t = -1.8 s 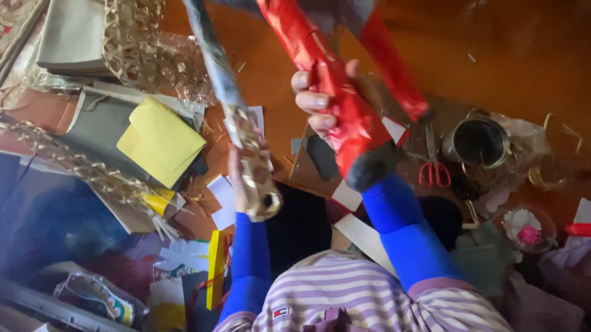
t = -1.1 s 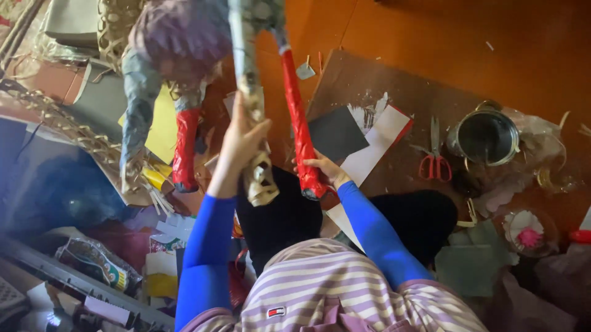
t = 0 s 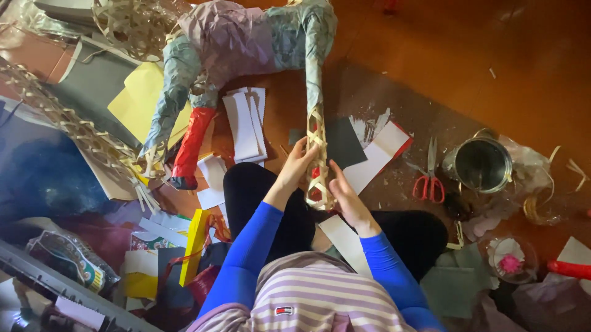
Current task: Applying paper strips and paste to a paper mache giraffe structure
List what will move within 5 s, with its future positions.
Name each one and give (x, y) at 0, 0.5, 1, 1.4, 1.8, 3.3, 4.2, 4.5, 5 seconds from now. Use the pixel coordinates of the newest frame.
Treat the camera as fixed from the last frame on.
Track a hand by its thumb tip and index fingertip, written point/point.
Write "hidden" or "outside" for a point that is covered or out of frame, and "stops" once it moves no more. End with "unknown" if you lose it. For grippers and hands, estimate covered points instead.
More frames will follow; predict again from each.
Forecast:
paper mache giraffe on bamboo frame: (245, 41) (320, 99) (320, 99) (313, 107) (313, 124) (314, 154) (312, 149) stops
dark gray paper sheet: (338, 143) (338, 143) (338, 143) (339, 139) (363, 162) (323, 199) (304, 182) (302, 183) (307, 182)
left hand: (320, 144)/(311, 136) (299, 149)/(301, 145) (287, 168)/(298, 168) (302, 165)/(322, 165) (301, 163)/(321, 162) (299, 194)/(307, 198) (315, 209)/(311, 193) (319, 201)/(315, 192) (319, 181)/(316, 170)
right hand: (332, 178)/(330, 161) (345, 187)/(346, 170) (351, 152)/(360, 146) (352, 153)/(358, 151) (378, 182)/(384, 169) (345, 213)/(348, 199) (317, 191)/(325, 195) (318, 187)/(327, 192) (319, 181)/(325, 175)

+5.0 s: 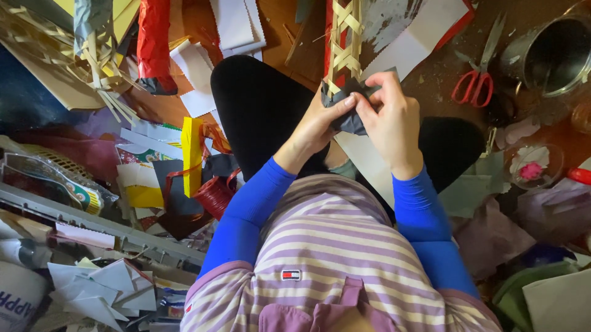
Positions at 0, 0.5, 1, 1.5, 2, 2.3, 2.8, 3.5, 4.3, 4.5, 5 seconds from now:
paper mache giraffe on bamboo frame: (345, 41) (346, 38) (348, 35) (346, 36) (337, 10) (342, 22) outside outside outside outside outside
dark gray paper sheet: (351, 106) (372, 107) (373, 108) (342, 114) (343, 120) (346, 103) (338, 86) (339, 102) (346, 101) stops
red paper strip with white back: (371, 166) (371, 166) (371, 166) (371, 166) (371, 166) (371, 166) (371, 166) (422, 212) (532, 98) (518, 83) (560, 57)
left hand: (358, 94)/(348, 73) (365, 94)/(350, 57) (365, 93)/(351, 57) (344, 99)/(352, 53) (341, 102)/(350, 63) (353, 97)/(349, 69) (359, 91)/(352, 82) (342, 86)/(338, 82) (342, 97)/(345, 86) (338, 96)/(341, 86) (347, 93)/(342, 82)
right hand: (358, 95)/(370, 86) (431, 87)/(413, 85) (368, 114)/(389, 76) (347, 79)/(365, 35) (297, 51)/outside (362, 22)/outside (324, 95)/(351, 52) (357, 132)/(362, 133) outside (551, 26)/(546, 36) (553, 40)/(579, 10)

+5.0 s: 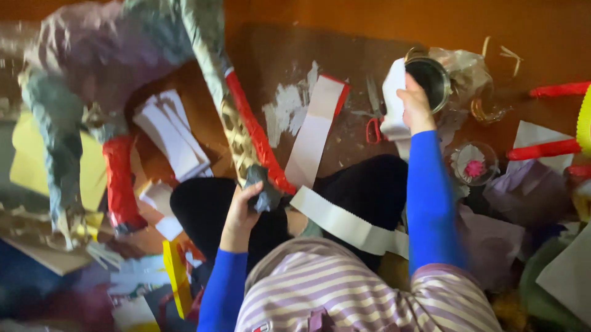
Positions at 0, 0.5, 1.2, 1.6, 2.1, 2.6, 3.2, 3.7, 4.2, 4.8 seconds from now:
paper mache giraffe on bamboo frame: (120, 46) (235, 123) (240, 135) (240, 135) (240, 135) (239, 132) (235, 133) (246, 127) (234, 125) (232, 117)
dark gray paper sheet: (263, 189) (269, 193) (275, 210) (275, 210) (275, 210) (278, 207) (264, 213) (282, 205) (278, 207) (272, 209)
red paper strip with white back: (396, 103) (300, 176) (268, 190) (282, 184) (290, 172) (285, 170) (279, 167) (270, 184) (236, 136) (280, 156)
left hand: (264, 183)/(260, 175) (258, 177)/(249, 162) (247, 193)/(251, 194) (245, 193)/(251, 195) (253, 191)/(260, 193) (273, 189)/(261, 174) (259, 184)/(261, 173) (255, 200)/(236, 182) (253, 142)/(279, 112) (274, 174)/(264, 169)
right hand: (394, 91)/(398, 70) (276, 195)/(264, 181) (286, 200)/(279, 198) (291, 176)/(293, 166) (290, 170)/(292, 158) (289, 170)/(290, 157) (254, 191)/(267, 158) (262, 191)/(262, 175) (269, 185)/(278, 189) (273, 160)/(279, 176)

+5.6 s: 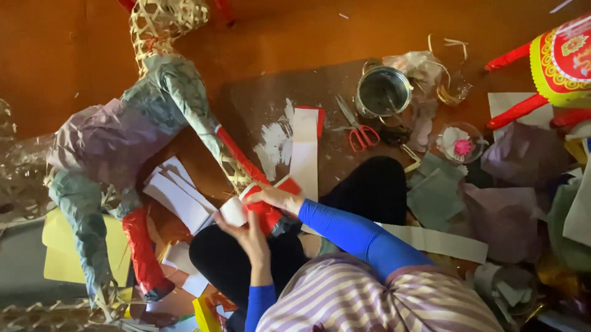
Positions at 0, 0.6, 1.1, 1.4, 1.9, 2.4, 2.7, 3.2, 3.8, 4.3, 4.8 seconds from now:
paper mache giraffe on bamboo frame: (125, 124) (115, 136) (208, 141) (209, 140) (209, 140) (201, 135) (205, 134) (204, 130) stops
dark gray paper sheet: (284, 225) (278, 230) (270, 231) (268, 230) (265, 232) (261, 234) (265, 235) (265, 234) stops
red paper strip with white back: (259, 207) (265, 165) (263, 173) (253, 180) (253, 203) (260, 222) (254, 198) (260, 202) (254, 205) (259, 204) (254, 202)
left hand: (254, 210)/(215, 212) (266, 178)/(231, 157) (263, 187)/(234, 183) (261, 187)/(235, 185) (259, 187)/(227, 183) (233, 158)/(213, 132) (239, 174)/(216, 178) (254, 177)/(232, 176) (238, 184)/(193, 193) (234, 181)/(220, 171) (226, 184)/(226, 172)
right hand: (243, 203)/(243, 193) (266, 175)/(261, 192) (279, 153)/(284, 157) (269, 170)/(276, 173) (229, 178)/(225, 178) (247, 193)/(243, 184) (257, 173)/(250, 176) (261, 176)/(266, 186) (223, 163)/(216, 169) (222, 161)/(213, 168) (226, 158)/(214, 171)

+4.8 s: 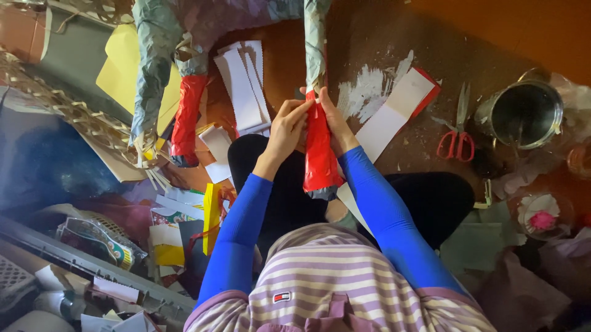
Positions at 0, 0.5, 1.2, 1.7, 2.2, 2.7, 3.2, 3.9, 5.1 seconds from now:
paper mache giraffe on bamboo frame: (316, 32) (314, 38) outside outside outside outside outside outside outside
dark gray paper sheet: (323, 193) (325, 191) (328, 190) (328, 190) (328, 190) (328, 190) (328, 190) (332, 188) (336, 181)
red paper strip with white back: (351, 205) (351, 205) (397, 239) (408, 196) (478, 152) (474, 147) (398, 141) (384, 122) (324, 92)
left hand: (304, 113)/(312, 101) (320, 109)/(313, 103) (281, 104)/(285, 97) (275, 127)/(275, 126) (279, 129)/(279, 127) (280, 127)/(281, 122) (314, 99)/(310, 92) (333, 89)/(325, 85) (336, 98)/(300, 68)
right hand: (324, 89)/(301, 91) (327, 88)/(299, 92) (349, 192)/(355, 181) (421, 148)/(420, 147) (510, 100)/(510, 102) (476, 66)/(470, 30) (332, 105)/(313, 83) (343, 94)/(343, 101) (316, 55)/(309, 77)

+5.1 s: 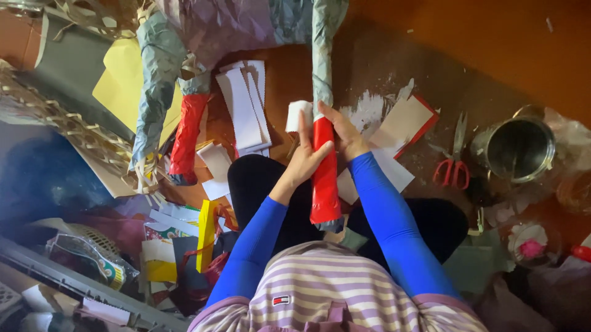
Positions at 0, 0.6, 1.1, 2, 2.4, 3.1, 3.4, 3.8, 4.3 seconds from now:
paper mache giraffe on bamboo frame: (245, 23) (240, 22) (233, 22) (235, 14) (240, 15) (240, 13) (239, 9) (232, 11) (233, 10)
red paper strip with white back: (321, 134) (380, 69) (351, 96) (282, 66) (370, 49) (339, 94) (321, 108) (331, 48) (324, 69)
left hand: (333, 141)/(298, 108) (382, 91)/(390, 48) (337, 116)/(309, 93) (283, 61)/(246, 28) (365, 76)/(374, 34) (334, 94)/(312, 75) (337, 100)/(299, 62) (346, 24)/outside (332, 78)/(306, 50)
right hand: (315, 97)/(307, 116) (327, 116)/(338, 105) (343, 113)/(337, 125) (318, 78)/(308, 83) (330, 85)/(343, 88) (312, 78)/(312, 87) (313, 76)/(311, 75) (332, 88)/(336, 63) (339, 68)/(335, 80)

